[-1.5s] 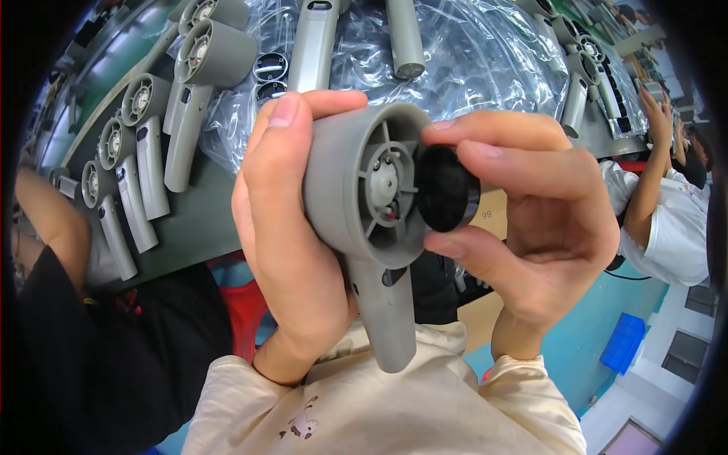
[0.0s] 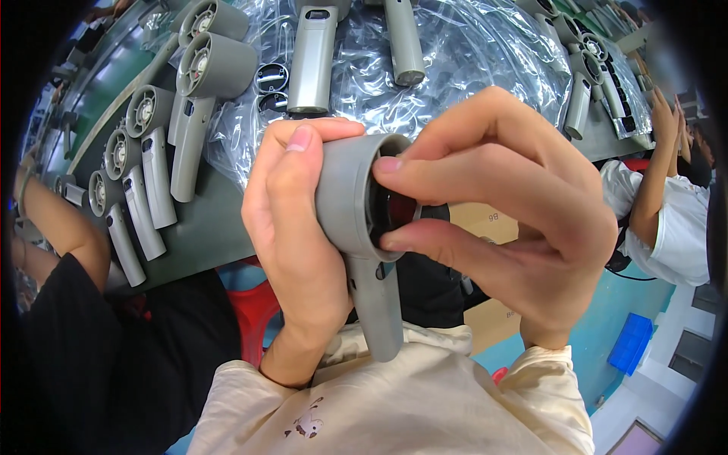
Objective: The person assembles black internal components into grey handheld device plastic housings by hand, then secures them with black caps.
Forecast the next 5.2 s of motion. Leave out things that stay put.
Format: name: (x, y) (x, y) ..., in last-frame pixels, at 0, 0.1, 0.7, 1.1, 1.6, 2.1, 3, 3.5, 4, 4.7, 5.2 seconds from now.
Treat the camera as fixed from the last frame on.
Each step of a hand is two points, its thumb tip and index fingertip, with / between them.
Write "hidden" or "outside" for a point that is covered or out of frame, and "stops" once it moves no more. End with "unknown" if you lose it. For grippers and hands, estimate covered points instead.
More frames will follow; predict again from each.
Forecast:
grey handheld fan housing: (364, 218) (362, 218) (329, 207) (338, 216) (345, 220) (345, 220) (346, 216) (346, 217) (349, 219) stops
round black cap: (395, 205) (393, 205) (475, 176) (472, 177) (480, 187) (483, 185) (419, 204) (405, 200) (382, 205) (384, 198) (416, 193)
left hand: (287, 133)/(345, 134) (290, 132)/(349, 135) (220, 134)/(302, 110) (219, 139)/(310, 111) (224, 134)/(309, 109) (223, 137)/(321, 107) (229, 142)/(318, 110) (236, 141)/(321, 113) (246, 137)/(318, 121) (264, 135)/(326, 128) (242, 133)/(325, 118)
right hand: (411, 248)/(410, 175) (409, 249)/(412, 176) (468, 241)/(507, 126) (481, 235)/(495, 117) (489, 242)/(492, 113) (476, 251)/(517, 124) (401, 280)/(423, 150) (413, 257)/(411, 157) (394, 248)/(382, 162) (403, 236)/(399, 159) (438, 245)/(429, 148)

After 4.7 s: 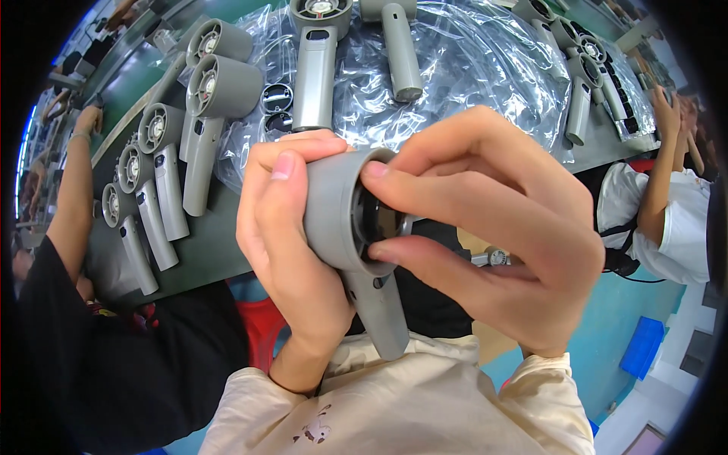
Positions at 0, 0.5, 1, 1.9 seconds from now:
round black cap: (382, 214) (412, 209) (423, 208) (388, 217)
left hand: (270, 157)/(328, 148) (249, 155)/(327, 139) (256, 143)/(330, 131) (275, 152)/(332, 141)
right hand: (402, 249)/(394, 177) (435, 256)/(421, 166) (440, 255)/(430, 162) (407, 253)/(384, 173)

